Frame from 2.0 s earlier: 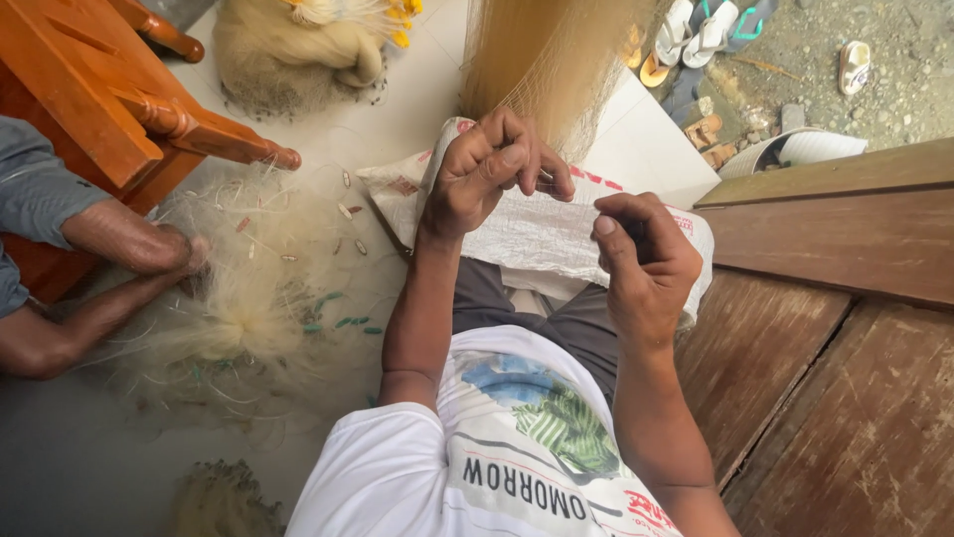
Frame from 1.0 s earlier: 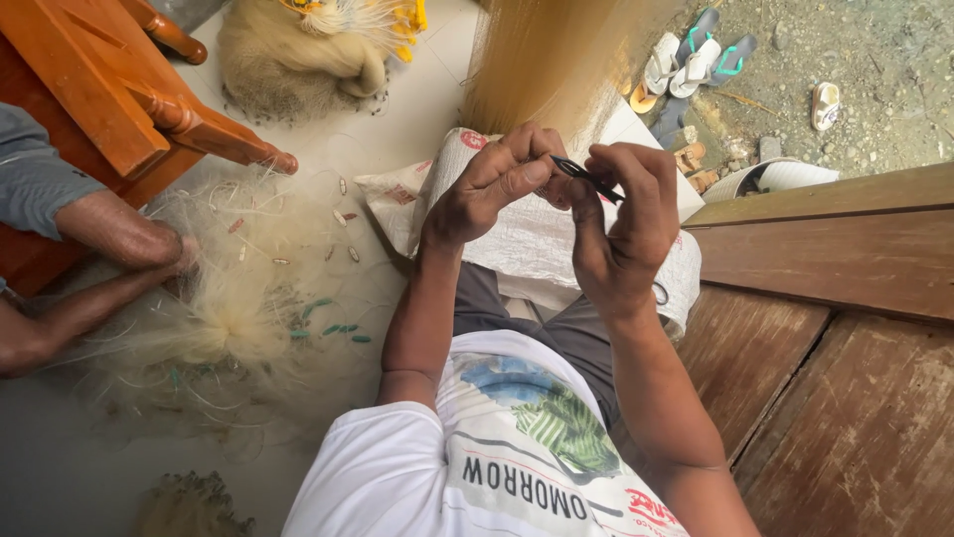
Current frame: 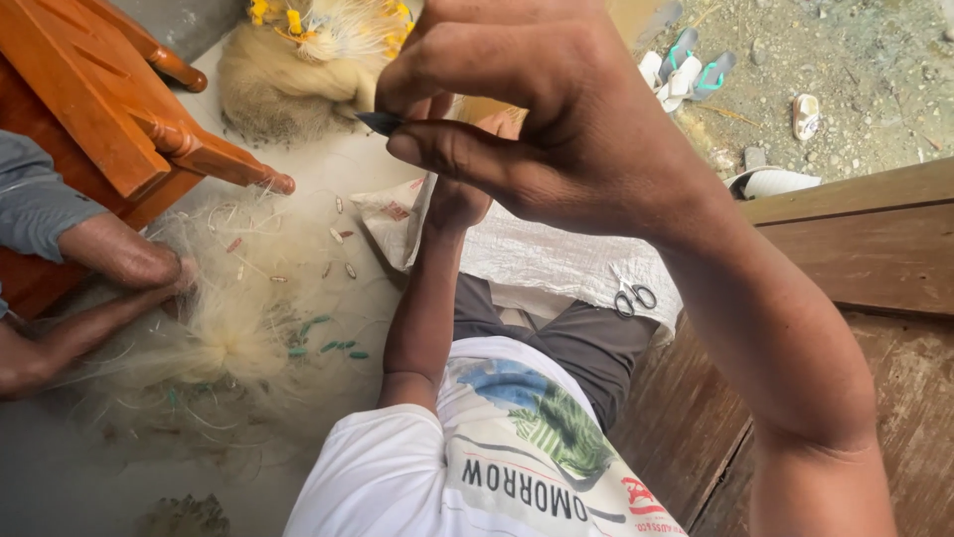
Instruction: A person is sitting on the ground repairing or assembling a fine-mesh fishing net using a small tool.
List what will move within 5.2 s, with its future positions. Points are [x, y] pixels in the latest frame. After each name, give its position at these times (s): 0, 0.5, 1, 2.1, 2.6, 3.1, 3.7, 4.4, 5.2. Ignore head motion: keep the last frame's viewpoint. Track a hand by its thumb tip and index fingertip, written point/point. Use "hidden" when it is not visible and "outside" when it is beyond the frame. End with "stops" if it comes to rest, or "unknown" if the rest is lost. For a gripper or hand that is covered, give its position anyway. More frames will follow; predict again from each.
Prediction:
black netting needle: [391, 124] [577, 130] [561, 143] [568, 169] [592, 167] [641, 181] [591, 171] [623, 158] [658, 154]
long golden fine-mesh fishing net: [499, 107] [535, 63] [531, 63] [534, 69] [530, 69] [531, 81] [526, 84] [533, 98] [541, 102]
left hand: [520, 154]/[525, 179] [514, 131]/[507, 177] [515, 135]/[501, 175] [531, 135]/[518, 185] [527, 148]/[534, 167] [536, 171]/[538, 191] [525, 169]/[528, 191] [514, 172]/[524, 192] [514, 175]/[522, 194]
right hand: [384, 133]/[393, 129] [568, 129]/[555, 133] [552, 143]/[548, 141] [577, 181]/[575, 150] [569, 165]/[577, 156] [608, 155]/[607, 145] [574, 165]/[568, 157] [584, 160]/[576, 152] [589, 177]/[595, 141]

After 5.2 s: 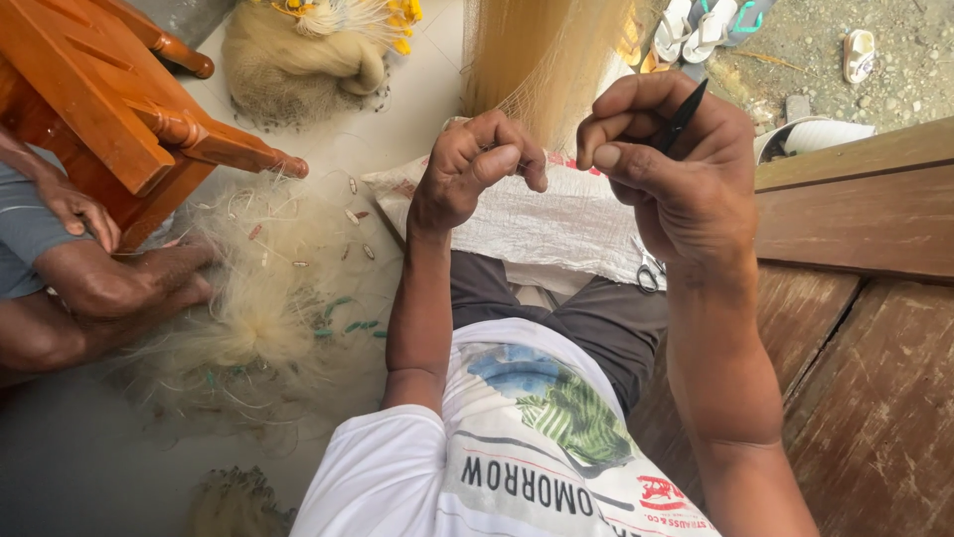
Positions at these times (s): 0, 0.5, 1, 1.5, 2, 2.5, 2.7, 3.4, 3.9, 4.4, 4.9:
black netting needle: [678, 119] [545, 226] [571, 219] [591, 199] [619, 102] [609, 85] [591, 83] [616, 163] [597, 162] [667, 251] [431, 318]
long golden fine-mesh fishing net: [543, 63] [554, 65] [576, 57] [566, 26] outside outside outside outside outside [537, 1] outside
left hand: [514, 150]/[525, 170] [505, 132]/[505, 156] [495, 121]/[491, 144] [467, 114]/[475, 141] [466, 71]/[472, 92] [471, 46]/[482, 91] [490, 63]/[511, 50] [448, 87]/[462, 83] [443, 121]/[459, 117] [461, 134]/[475, 135] [491, 154]/[493, 146]
right hand: [597, 150]/[604, 107] [519, 204]/[518, 173] [587, 225]/[559, 191] [567, 193]/[562, 164] [586, 87]/[591, 82] [580, 66]/[582, 63] [539, 88]/[551, 76] [584, 145]/[590, 151] [576, 141]/[581, 141] [700, 261]/[687, 206] [427, 320]/[394, 291]

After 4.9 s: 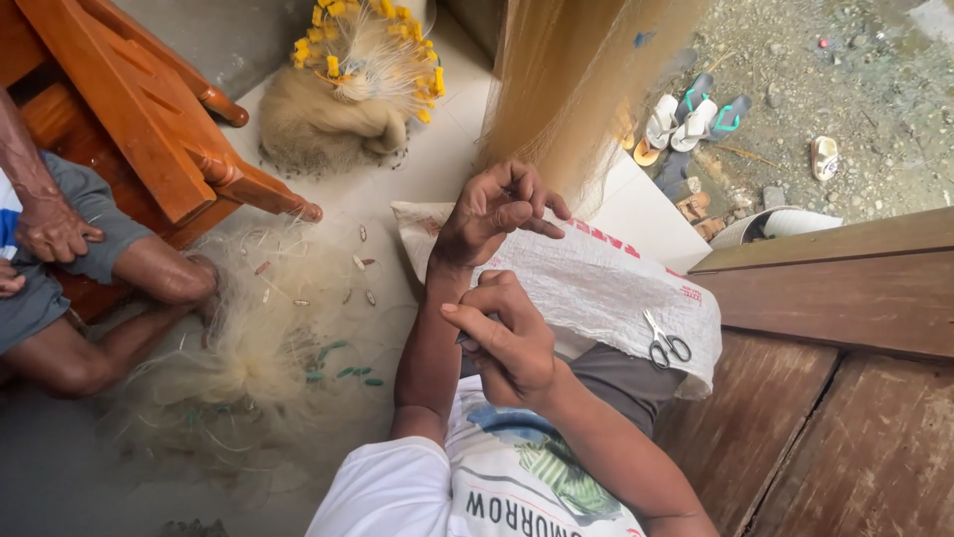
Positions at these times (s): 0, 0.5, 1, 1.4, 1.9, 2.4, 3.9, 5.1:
black netting needle: [474, 337] [769, 49] [604, 100] [441, 170] [438, 143] [606, 169] [576, 199] [586, 200]
long golden fine-mesh fishing net: [578, 90] [571, 88] [561, 72] [588, 87] [593, 70] [568, 94] [569, 95] [581, 106]
left hand: [525, 206]/[525, 200] [544, 202]/[527, 196] [543, 195]/[549, 189] [539, 200]/[546, 166] [536, 194]/[552, 195] [535, 182]/[545, 187] [554, 177]/[567, 187] [547, 169]/[557, 191]
right hand: [470, 338]/[444, 311] [777, 54]/[755, 30] [608, 127]/[568, 88] [446, 188]/[412, 175] [444, 168]/[423, 138] [607, 162]/[606, 158] [590, 202]/[599, 192] [580, 189]/[581, 185]

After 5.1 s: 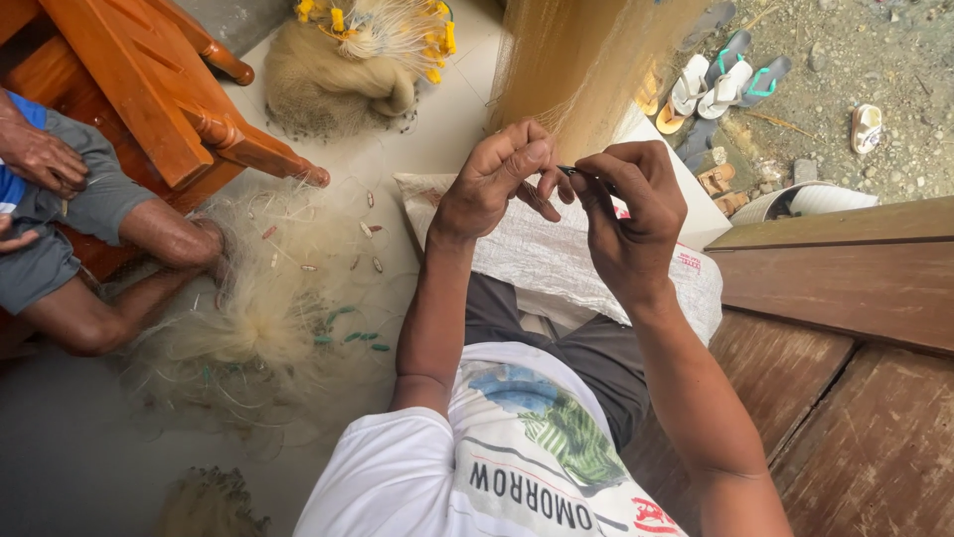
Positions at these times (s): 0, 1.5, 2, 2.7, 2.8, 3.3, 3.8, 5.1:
black netting needle: [584, 179] [587, 184] [625, 165] [619, 185] [614, 187] [623, 210] [618, 219] [677, 210]
left hand: [543, 143]/[555, 167] [555, 152]/[567, 168] [552, 150]/[560, 167] [576, 164]/[582, 161] [579, 161]/[583, 161] [583, 170]/[584, 170] [578, 167]/[580, 174] [548, 153]/[550, 168]
right hand: [579, 167]/[580, 162] [576, 175]/[586, 160] [656, 168]/[651, 152] [601, 171]/[600, 166] [595, 176]/[596, 171] [595, 188]/[586, 193] [586, 197]/[581, 201] [671, 206]/[676, 171]

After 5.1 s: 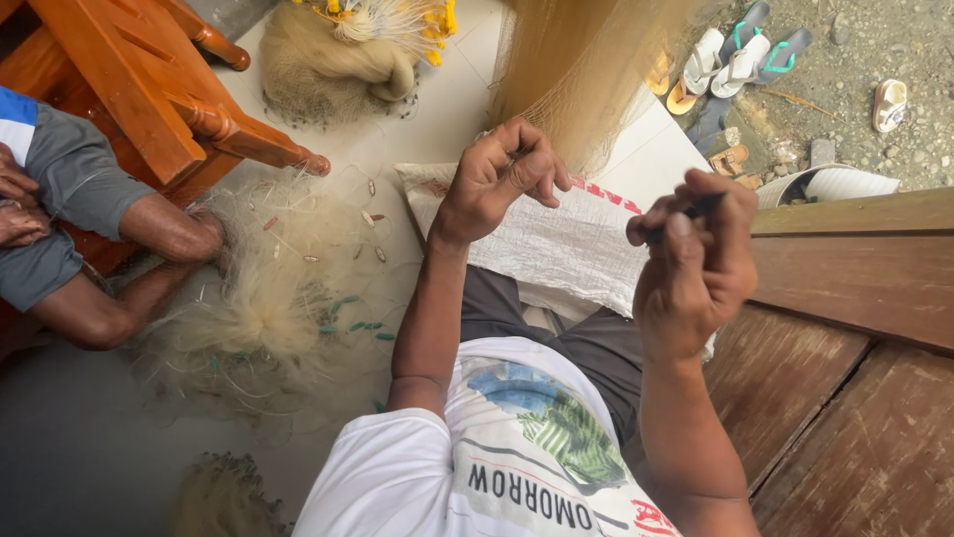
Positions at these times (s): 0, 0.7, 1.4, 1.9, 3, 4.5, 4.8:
black netting needle: [686, 216] [585, 187] [528, 231] [537, 252] [660, 239] [607, 233] [655, 249]
long golden fine-mesh fishing net: [581, 72] [568, 80] [575, 82] [575, 78] [557, 82] [570, 82] [575, 75]
left hand: [548, 155]/[550, 170] [524, 172]/[530, 183] [531, 177]/[542, 183] [527, 177]/[535, 182] [535, 184]/[534, 178] [548, 188]/[525, 182] [510, 178]/[507, 171]
right hand: [679, 213]/[685, 175] [581, 183]/[581, 185] [500, 278]/[509, 248] [544, 228]/[582, 196] [670, 246]/[677, 226] [573, 208]/[579, 191] [633, 337]/[662, 199]

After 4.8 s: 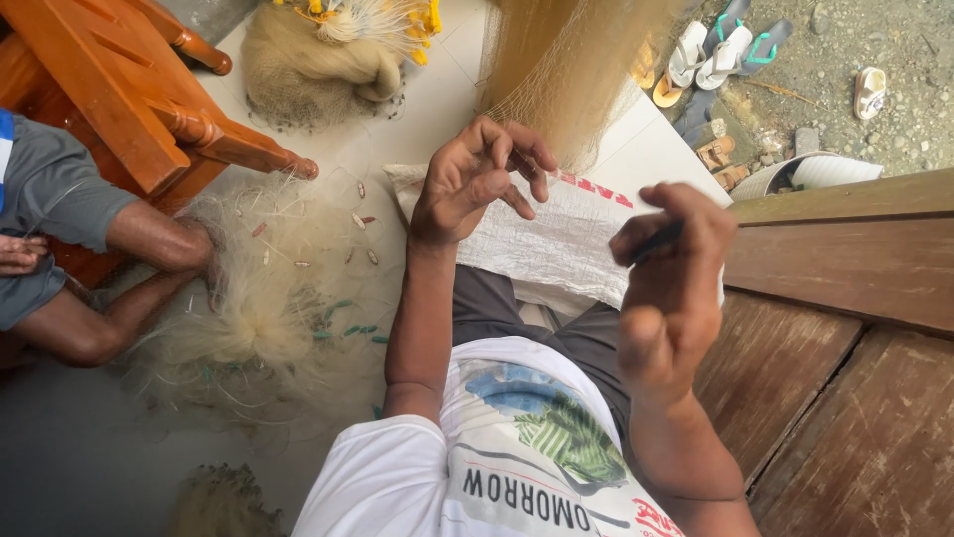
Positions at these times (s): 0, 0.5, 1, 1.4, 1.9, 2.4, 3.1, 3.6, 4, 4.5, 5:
black netting needle: [656, 242] [673, 267] [692, 295] [676, 244] [599, 239] [576, 202] [598, 171] [601, 167] [569, 186] [583, 228] [649, 263]
long golden fine-mesh fishing net: [566, 69] [573, 40] [576, 36] [582, 39] [577, 51] [561, 61] [541, 50] [517, 59] [525, 67] stops
left hand: [504, 175]/[501, 168] [495, 174]/[500, 173] [499, 185]/[531, 162] [484, 183]/[519, 159] [472, 206]/[521, 169] [481, 215]/[528, 180] [509, 199]/[534, 182] [459, 206]/[493, 185] [470, 211]/[504, 182] [474, 219]/[508, 186] [488, 204]/[513, 173]
right hand: [637, 332]/[660, 191] [612, 317]/[613, 283] [696, 342]/[684, 265] [708, 241]/[688, 210] [583, 227]/[579, 193] [571, 198]/[589, 180] [611, 187]/[624, 155] [595, 163]/[577, 153] [569, 184]/[560, 174] [566, 265]/[563, 240] [659, 262]/[642, 245]

